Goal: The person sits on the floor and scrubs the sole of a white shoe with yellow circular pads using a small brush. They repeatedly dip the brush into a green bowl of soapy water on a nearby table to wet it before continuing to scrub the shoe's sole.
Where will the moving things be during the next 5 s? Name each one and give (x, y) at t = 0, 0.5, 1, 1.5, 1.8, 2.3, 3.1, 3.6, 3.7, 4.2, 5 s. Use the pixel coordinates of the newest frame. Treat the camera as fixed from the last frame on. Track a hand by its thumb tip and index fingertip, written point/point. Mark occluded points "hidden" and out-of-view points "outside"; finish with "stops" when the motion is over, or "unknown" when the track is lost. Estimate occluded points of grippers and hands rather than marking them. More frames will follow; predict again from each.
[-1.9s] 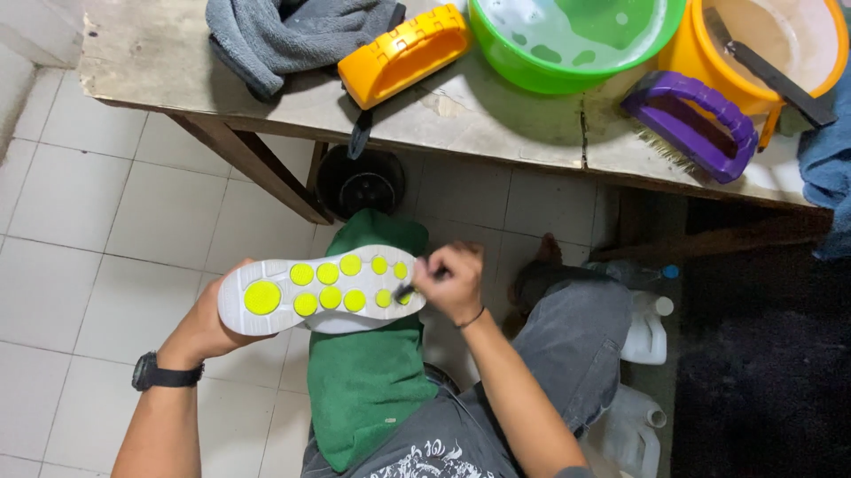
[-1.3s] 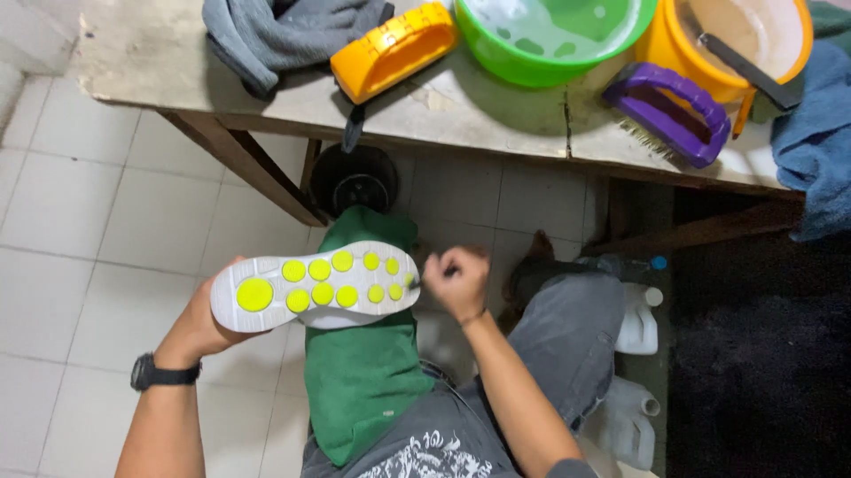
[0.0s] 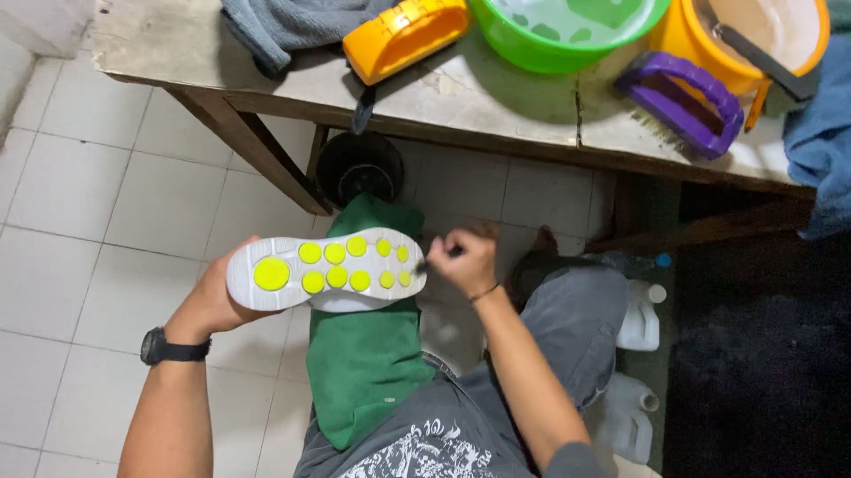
white shoe with yellow sole pads: (327, 270) (327, 270) (330, 271) (330, 271) (325, 270) (325, 271) (329, 276) (353, 277) (351, 277) (378, 272) (390, 264)
small black scrubbing brush: (440, 258) (447, 258) (446, 255) (443, 262) (446, 256) (438, 261) (439, 256) (429, 247) (412, 263) (414, 260) (425, 241)
left hand: (294, 307)/(282, 265) (291, 306)/(277, 265) (294, 308)/(283, 263) (292, 307)/(284, 263) (290, 307)/(281, 262) (290, 306)/(279, 261) (296, 316)/(281, 271) (333, 314)/(319, 266) (331, 311)/(321, 263) (356, 294)/(360, 242) (365, 282)/(367, 236)
right hand: (436, 241)/(449, 253) (440, 242)/(457, 254) (441, 236)/(455, 251) (440, 244)/(455, 259) (440, 244)/(453, 260) (437, 244)/(450, 260) (436, 238)/(449, 252) (422, 230)/(434, 243) (403, 248)/(421, 260) (401, 245)/(418, 252) (417, 224)/(433, 232)

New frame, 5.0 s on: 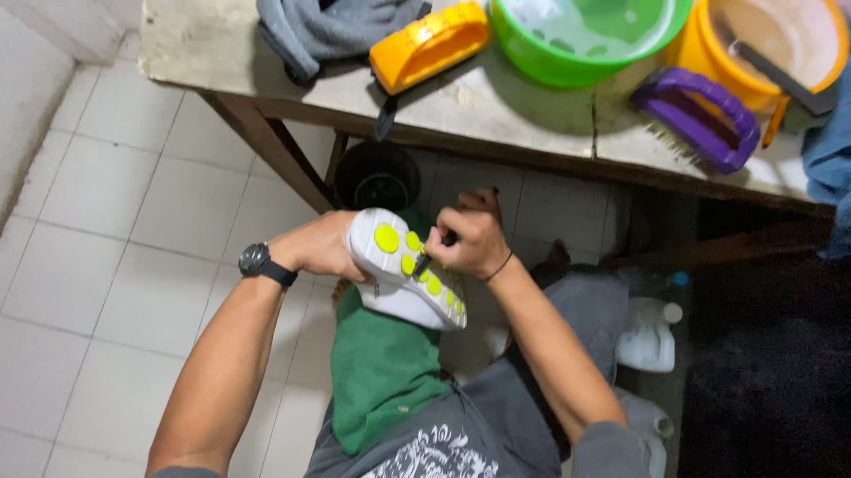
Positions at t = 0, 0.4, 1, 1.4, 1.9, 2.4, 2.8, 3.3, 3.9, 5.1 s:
white shoe with yellow sole pads: (404, 268) (405, 271) (395, 273) (400, 274) (389, 282) (398, 280) (397, 276) (404, 273) (396, 283) (374, 299)
small black scrubbing brush: (440, 247) (448, 237) (419, 262) (435, 241) (430, 281) (457, 292) (424, 302) (417, 314) (435, 280) (395, 310)
left hand: (380, 285)/(383, 240) (382, 293)/(387, 243) (376, 298)/(386, 246) (379, 297)/(386, 243) (389, 322)/(364, 281) (395, 321)/(363, 285) (392, 320)/(357, 281) (388, 318)/(364, 293) (387, 323)/(362, 295) (361, 334)/(347, 302)
right hand: (433, 230)/(448, 238) (441, 221)/(457, 230) (409, 245)/(428, 256) (428, 223)/(443, 234) (437, 268)/(448, 282) (458, 278)/(461, 295) (432, 289)/(436, 307) (420, 290)/(427, 311) (434, 263)/(447, 277) (393, 284)/(411, 301)

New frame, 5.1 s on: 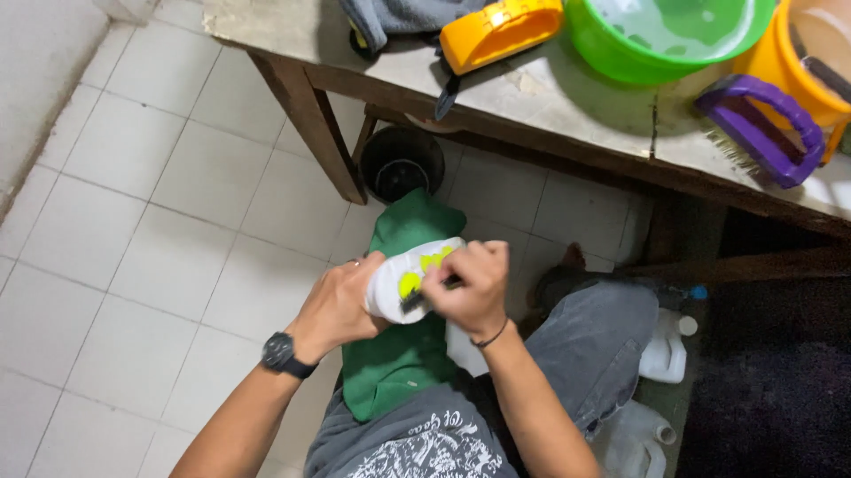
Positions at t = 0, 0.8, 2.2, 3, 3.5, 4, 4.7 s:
white shoe with yellow sole pads: (411, 279) (416, 273) (448, 270) (428, 278) (436, 288) (435, 287) (427, 284)
small black scrubbing brush: (432, 291) (414, 296) outside (455, 278) (477, 270) (464, 279) (466, 268)
left hand: (395, 311)/(384, 278) (396, 315)/(389, 279) (434, 316)/(419, 246) (412, 317)/(406, 277) (406, 321)/(414, 289) (408, 322)/(410, 290) (412, 322)/(403, 284)
right hand: (432, 266)/(449, 284) (417, 271)/(435, 293) outside (450, 260)/(462, 275) (470, 253)/(484, 269) (466, 265)/(475, 279) (464, 254)/(478, 271)

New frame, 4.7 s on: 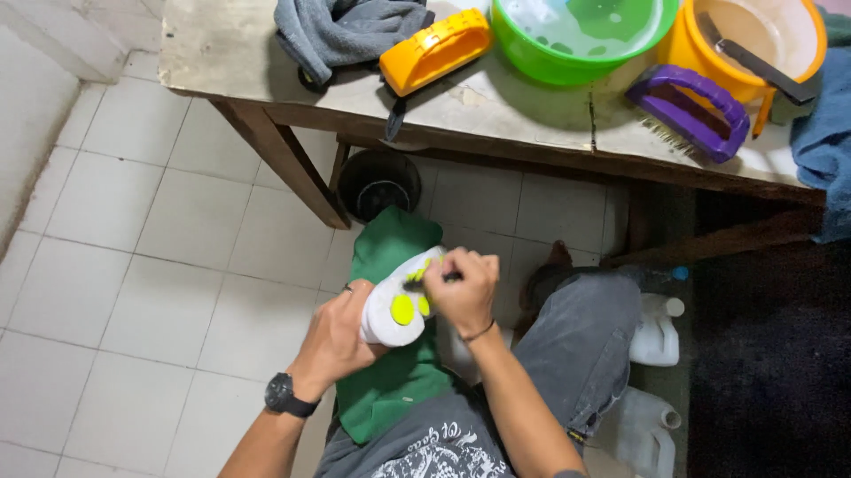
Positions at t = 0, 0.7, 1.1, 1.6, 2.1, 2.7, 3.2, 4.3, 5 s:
white shoe with yellow sole pads: (402, 297) (389, 288) (386, 294) (385, 292) (388, 290) (389, 296) (383, 296) (367, 290) (363, 285)
small black scrubbing brush: (436, 278) (387, 311) (418, 289) (410, 307) (441, 274) (424, 285) (449, 255) (446, 258) (437, 263)
left hand: (391, 337)/(377, 301) (371, 331)/(362, 299) (373, 334)/(360, 299) (374, 335)/(354, 300) (376, 333)/(352, 298) (375, 342)/(355, 307) (350, 334)/(338, 303) (329, 330)/(320, 293) (330, 328)/(326, 285)
right hand: (433, 263)/(448, 279) (382, 287)/(402, 304) (420, 269)/(433, 284) (408, 285)/(423, 300) (444, 260)/(449, 274) (425, 269)/(433, 286) (454, 250)/(459, 260) (449, 248)/(455, 258) (435, 250)/(445, 263)

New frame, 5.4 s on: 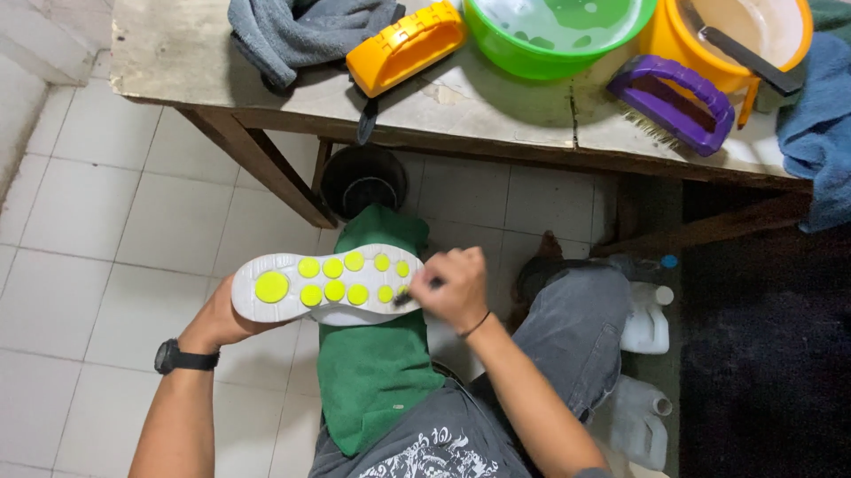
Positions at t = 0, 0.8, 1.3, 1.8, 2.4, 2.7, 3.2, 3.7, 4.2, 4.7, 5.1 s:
white shoe with yellow sole pads: (330, 284) (329, 285) (332, 282) (333, 285) (348, 283) (352, 287) (349, 286) (341, 285) (330, 288) (329, 291) (336, 295)
small black scrubbing brush: (420, 289) (428, 299) (432, 295) (429, 292) (450, 258) (437, 267) (431, 279) (440, 276) (447, 277) (452, 286) (447, 291)
left hand: (295, 318)/(290, 279) (292, 318)/(286, 279) (294, 314)/(288, 273) (297, 320)/(290, 279) (313, 318)/(308, 270) (318, 325)/(315, 275) (316, 323)/(312, 277) (307, 322)/(300, 279) (296, 327)/(285, 284) (294, 332)/(283, 290) (304, 335)/(293, 292)
right hand: (419, 271)/(430, 282) (430, 279)/(440, 291) (426, 278)/(439, 292) (427, 275)/(439, 287) (452, 244)/(461, 258) (435, 251)/(443, 263) (427, 262)/(440, 275) (441, 259)/(449, 275) (446, 267)/(454, 278) (448, 277)/(451, 290) (449, 284)/(453, 297)

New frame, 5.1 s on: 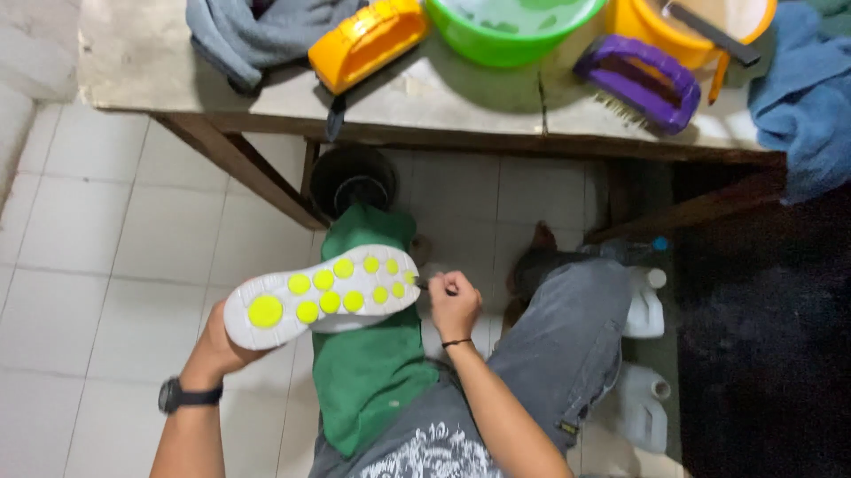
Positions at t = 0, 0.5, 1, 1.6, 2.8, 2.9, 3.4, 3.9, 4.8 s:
white shoe with yellow sole pads: (323, 293) (336, 298) (347, 295) (350, 289) (365, 282) (361, 283) (372, 280) (379, 277) (385, 274)
small black scrubbing brush: (436, 285) (442, 282) (442, 279) (419, 275) (432, 246) (411, 274) (409, 265) (411, 261) (418, 250)
left hand: (292, 335)/(281, 293) (303, 347)/(288, 303) (318, 344)/(299, 312) (327, 331)/(312, 299) (345, 310)/(333, 267) (343, 310)/(333, 267) (351, 304)/(353, 255) (358, 297)/(361, 249) (360, 292)/(363, 248)
right hand: (438, 279)/(443, 291) (448, 275)/(454, 295) (442, 269)/(448, 281) (419, 259)/(424, 274) (428, 230)/(437, 241) (409, 256)/(416, 266) (400, 248)/(408, 260) (397, 250)/(410, 257) (408, 236)/(420, 245)

